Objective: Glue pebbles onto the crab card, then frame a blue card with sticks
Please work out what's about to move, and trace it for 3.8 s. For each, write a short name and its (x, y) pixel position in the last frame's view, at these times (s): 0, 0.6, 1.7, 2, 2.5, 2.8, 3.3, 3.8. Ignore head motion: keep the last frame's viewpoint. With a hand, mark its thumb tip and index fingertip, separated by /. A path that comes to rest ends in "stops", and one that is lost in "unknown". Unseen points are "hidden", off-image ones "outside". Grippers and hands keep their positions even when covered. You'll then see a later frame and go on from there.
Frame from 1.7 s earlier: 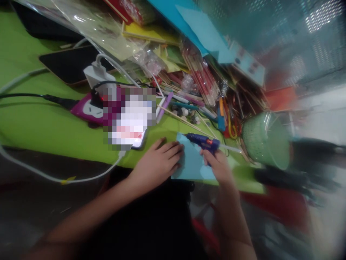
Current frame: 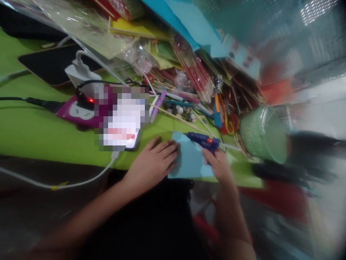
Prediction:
dark blue hot glue gun: (204, 140) (209, 142) stops
right hand: (201, 148)/(203, 154) (205, 149)/(206, 155) (205, 150)/(207, 155) (209, 150)/(208, 156) (207, 150)/(208, 157) (207, 151)/(205, 155) (209, 150)/(204, 154) (209, 149)/(207, 155)

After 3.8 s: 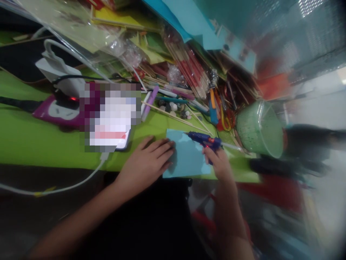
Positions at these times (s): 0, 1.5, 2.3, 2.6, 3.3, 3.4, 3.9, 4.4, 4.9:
dark blue hot glue gun: (206, 139) (207, 139) (210, 141) (208, 141) (213, 143) (210, 141) (210, 142) (214, 142) (211, 142)
right hand: (205, 146)/(203, 153) (205, 147)/(203, 153) (208, 148)/(207, 156) (206, 148)/(205, 155) (208, 149)/(207, 157) (207, 149)/(206, 156) (208, 150)/(208, 158) (212, 148)/(210, 156) (208, 149)/(208, 157)

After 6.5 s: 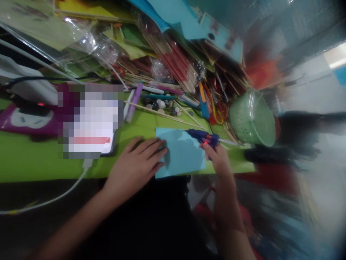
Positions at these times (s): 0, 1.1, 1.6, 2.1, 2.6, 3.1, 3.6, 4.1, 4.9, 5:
right hand: (203, 143)/(200, 148) (203, 144)/(203, 150) (202, 144)/(203, 152) (206, 144)/(206, 151) stops

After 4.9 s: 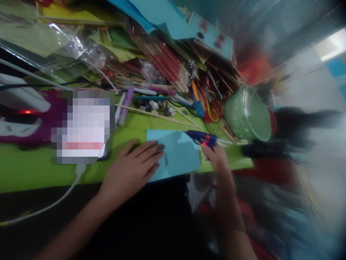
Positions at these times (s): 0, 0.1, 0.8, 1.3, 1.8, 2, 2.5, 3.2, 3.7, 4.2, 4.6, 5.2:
dark blue hot glue gun: (203, 137) (205, 138) (207, 139) (207, 139) (206, 138) (205, 138) (205, 138) (210, 138) (209, 139) (209, 139) (213, 140) (213, 139)
right hand: (202, 144)/(202, 151) (203, 144)/(204, 151) (206, 146)/(203, 149) (206, 145)/(203, 150) (204, 144)/(203, 150) (203, 145)/(203, 151) (203, 145)/(204, 151) (207, 145)/(208, 153) (206, 145)/(207, 152) (206, 145)/(208, 153) (209, 145)/(210, 152) (210, 146)/(211, 152)

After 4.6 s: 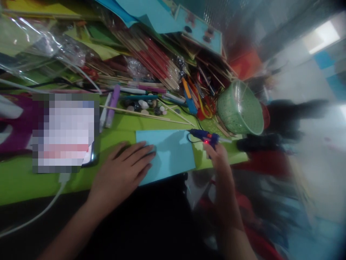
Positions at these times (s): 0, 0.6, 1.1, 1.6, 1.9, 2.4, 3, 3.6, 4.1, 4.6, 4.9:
dark blue hot glue gun: (206, 136) (206, 136) (205, 136) (205, 137) (208, 137) (233, 137) (223, 139) stops
thin wooden stick: (163, 119) (163, 119) (163, 119) (163, 119) (163, 119) (163, 119) (163, 119) (161, 118) (164, 123) (162, 129) (163, 131)
left hand: (149, 163)/(157, 155) (149, 164)/(158, 156) (149, 164)/(158, 156) (149, 164)/(157, 156) (149, 164)/(157, 155) (149, 164)/(157, 154) (149, 162)/(156, 155) (150, 161)/(156, 150) (146, 154)/(152, 144) stops
right hand: (203, 142)/(205, 149) (204, 143)/(205, 149) (202, 142)/(203, 148) (203, 143)/(204, 150) (206, 143)/(206, 149) (231, 139)/(222, 142) (231, 140)/(229, 140) (182, 122)/(181, 123) (186, 124)/(186, 126) (186, 132)/(180, 131) (186, 132)/(178, 131)

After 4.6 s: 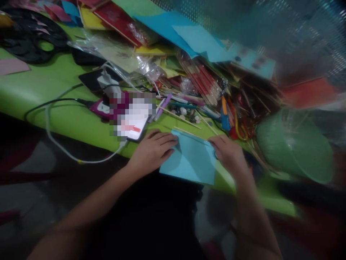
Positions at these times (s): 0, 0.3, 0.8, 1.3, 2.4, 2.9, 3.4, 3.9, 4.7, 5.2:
left hand: (173, 149)/(179, 145) (173, 149)/(179, 144) (173, 150)/(179, 144) (173, 149)/(183, 136) (173, 149)/(180, 137) (172, 148)/(180, 137) (172, 148)/(180, 136) (172, 149)/(180, 136) (167, 143)/(174, 134) (170, 143)/(175, 131)
right hand: (213, 144)/(207, 142) (214, 144)/(206, 141) (212, 144)/(205, 141) (210, 143)/(205, 141) (212, 139)/(208, 138) (227, 145)/(221, 141) (216, 148)/(211, 141) (214, 149)/(210, 141) (209, 146)/(206, 138) (200, 146)/(197, 137)

